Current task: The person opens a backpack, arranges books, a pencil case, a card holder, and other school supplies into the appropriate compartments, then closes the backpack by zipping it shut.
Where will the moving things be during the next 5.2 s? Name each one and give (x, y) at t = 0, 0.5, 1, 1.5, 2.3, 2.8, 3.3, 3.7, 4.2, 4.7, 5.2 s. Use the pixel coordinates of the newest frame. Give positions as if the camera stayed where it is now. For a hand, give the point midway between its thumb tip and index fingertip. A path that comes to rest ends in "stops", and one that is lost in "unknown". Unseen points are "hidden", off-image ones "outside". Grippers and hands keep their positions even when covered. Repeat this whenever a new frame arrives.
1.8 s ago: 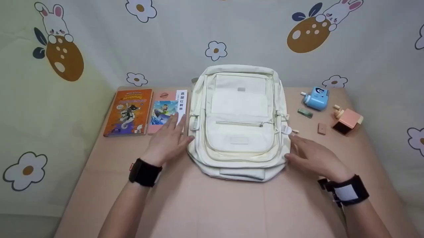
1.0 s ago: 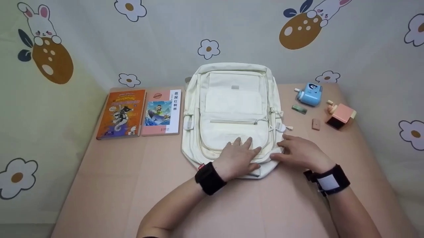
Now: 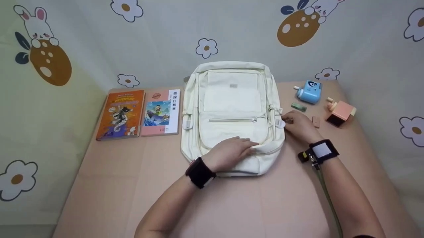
left hand: (255, 150) (255, 151) (254, 150) (254, 153) (256, 154) (256, 153) (256, 153) (253, 154) (237, 157) (231, 151) (231, 150)
right hand: (279, 124) (282, 124) (285, 130) (284, 134) (287, 141) (288, 146) (288, 151) (289, 154) (290, 154) (290, 159) (284, 164)

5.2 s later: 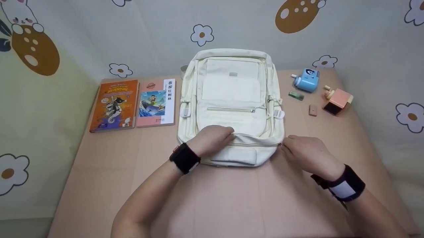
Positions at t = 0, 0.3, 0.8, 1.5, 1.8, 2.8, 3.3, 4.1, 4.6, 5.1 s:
left hand: (229, 140) (229, 140) (225, 145) (214, 139) (214, 139) (224, 144) (209, 141) (207, 138) stops
right hand: (282, 152) (278, 152) (279, 151) (279, 154) (273, 154) (270, 155) (270, 151) (253, 151) (241, 151) (231, 153)

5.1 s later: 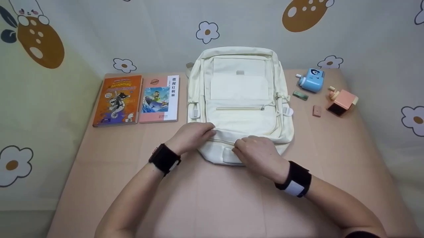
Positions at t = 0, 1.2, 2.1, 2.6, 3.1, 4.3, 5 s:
left hand: (211, 135) (212, 136) (243, 156) (236, 159) (223, 152) (205, 148) (202, 146)
right hand: (235, 151) (267, 147) (265, 147) (265, 147) (264, 148) (247, 147) (237, 142)

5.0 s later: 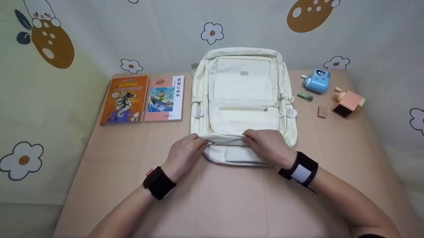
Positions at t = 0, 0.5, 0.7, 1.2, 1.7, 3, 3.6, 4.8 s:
left hand: (205, 146) (191, 142) (185, 138) (184, 140) (187, 140) (185, 124) (184, 109) (210, 135)
right hand: (241, 141) (242, 142) (242, 143) (241, 144) (234, 145) (224, 149) (225, 148) (224, 145)

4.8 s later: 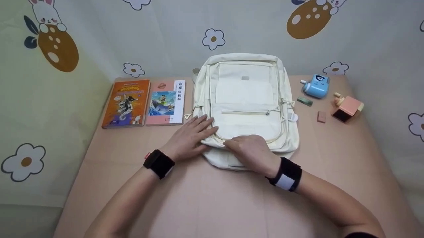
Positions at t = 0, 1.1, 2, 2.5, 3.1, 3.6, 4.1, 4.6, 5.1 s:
cream white backpack: (246, 111) (244, 112) (242, 116) stops
pink and white illustrated book: (166, 102) (166, 102) (166, 102) (166, 102) (166, 102) (166, 103) (166, 112) (166, 124) (165, 126)
left hand: (211, 138) (204, 104) (202, 84) (199, 91) (169, 104) (170, 113) (170, 122) (168, 136) (157, 138)
right hand: (225, 148) (287, 118) (277, 102) (275, 106) stops

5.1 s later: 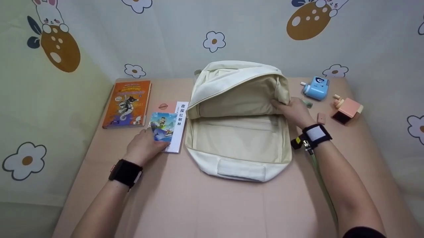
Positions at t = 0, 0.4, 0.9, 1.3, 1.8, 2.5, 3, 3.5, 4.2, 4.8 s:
pink and white illustrated book: (166, 126) (166, 127) (167, 126) (166, 121) (157, 114) (224, 154) (230, 140) (231, 134) (236, 127) (238, 124)
left hand: (157, 138) (154, 137) (149, 129) (147, 123) (135, 119) (202, 150) (214, 141) (214, 136) (222, 126) (222, 121)

